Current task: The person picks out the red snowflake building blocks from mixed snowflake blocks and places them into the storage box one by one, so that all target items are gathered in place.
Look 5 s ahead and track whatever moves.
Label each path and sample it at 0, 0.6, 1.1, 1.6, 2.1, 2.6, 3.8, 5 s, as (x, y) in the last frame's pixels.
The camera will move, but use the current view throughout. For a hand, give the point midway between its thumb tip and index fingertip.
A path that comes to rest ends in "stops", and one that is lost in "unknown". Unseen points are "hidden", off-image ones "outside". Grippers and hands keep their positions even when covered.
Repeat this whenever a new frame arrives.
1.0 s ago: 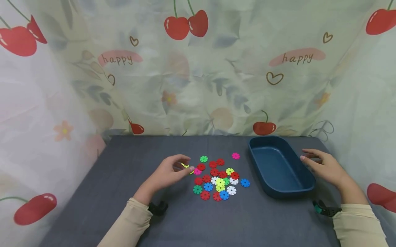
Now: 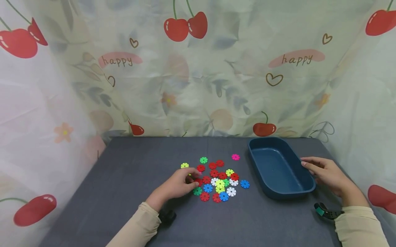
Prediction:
red snowflake block: (199, 182) (199, 184) (199, 184) (199, 185) (199, 184) (206, 179) (258, 170) (267, 184)
left hand: (200, 178) (200, 181) (199, 184) (199, 185) (198, 182) (206, 176) (255, 165) (219, 155)

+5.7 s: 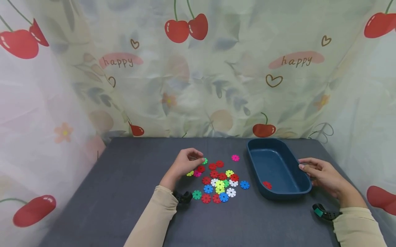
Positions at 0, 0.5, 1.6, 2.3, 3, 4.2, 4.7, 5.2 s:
red snowflake block: (200, 169) (200, 169) (201, 167) (224, 164) (254, 166) (284, 180) stops
left hand: (203, 157) (204, 165) (203, 165) (226, 163) (253, 163) (244, 161) (220, 160) (213, 165)

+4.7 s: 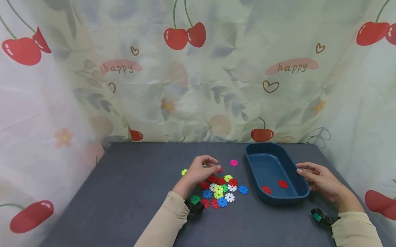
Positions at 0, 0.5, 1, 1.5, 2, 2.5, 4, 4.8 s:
red snowflake block: (212, 179) (212, 179) (212, 179) (213, 179) (214, 178) (213, 176) (255, 175) (262, 183)
left hand: (219, 164) (212, 170) (213, 174) (213, 176) (213, 176) (212, 172) (252, 169) (250, 168)

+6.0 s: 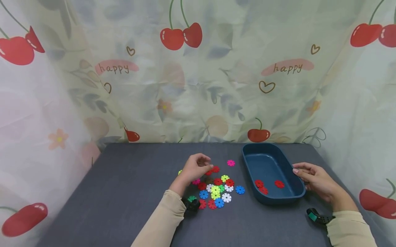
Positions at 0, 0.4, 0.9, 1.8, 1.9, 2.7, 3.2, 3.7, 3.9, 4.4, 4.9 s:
red snowflake block: (209, 172) (209, 172) (208, 171) (206, 171) (206, 169) (214, 171) (237, 173) (250, 181) (252, 183) (262, 189) (262, 189)
left hand: (212, 163) (210, 164) (211, 167) (210, 168) (209, 167) (216, 166) (238, 167) (251, 173) (253, 174) (251, 173) (236, 162)

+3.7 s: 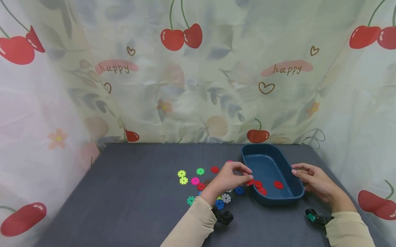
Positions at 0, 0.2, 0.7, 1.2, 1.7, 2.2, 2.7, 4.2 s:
red snowflake block: (249, 182) (251, 183) (261, 189) stops
left hand: (250, 174) (252, 175) (250, 174) (236, 163) (219, 158) (218, 165) (218, 171) (225, 168)

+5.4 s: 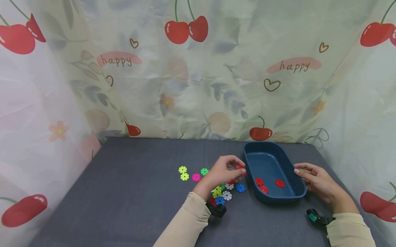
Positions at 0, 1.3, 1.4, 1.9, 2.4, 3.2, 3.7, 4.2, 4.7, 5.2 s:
red snowflake block: (240, 168) (253, 173) (254, 174) (259, 179) stops
left hand: (244, 168) (254, 172) (255, 173) (258, 174) (255, 171) (218, 158) (206, 166) (205, 175) (205, 179) (205, 180)

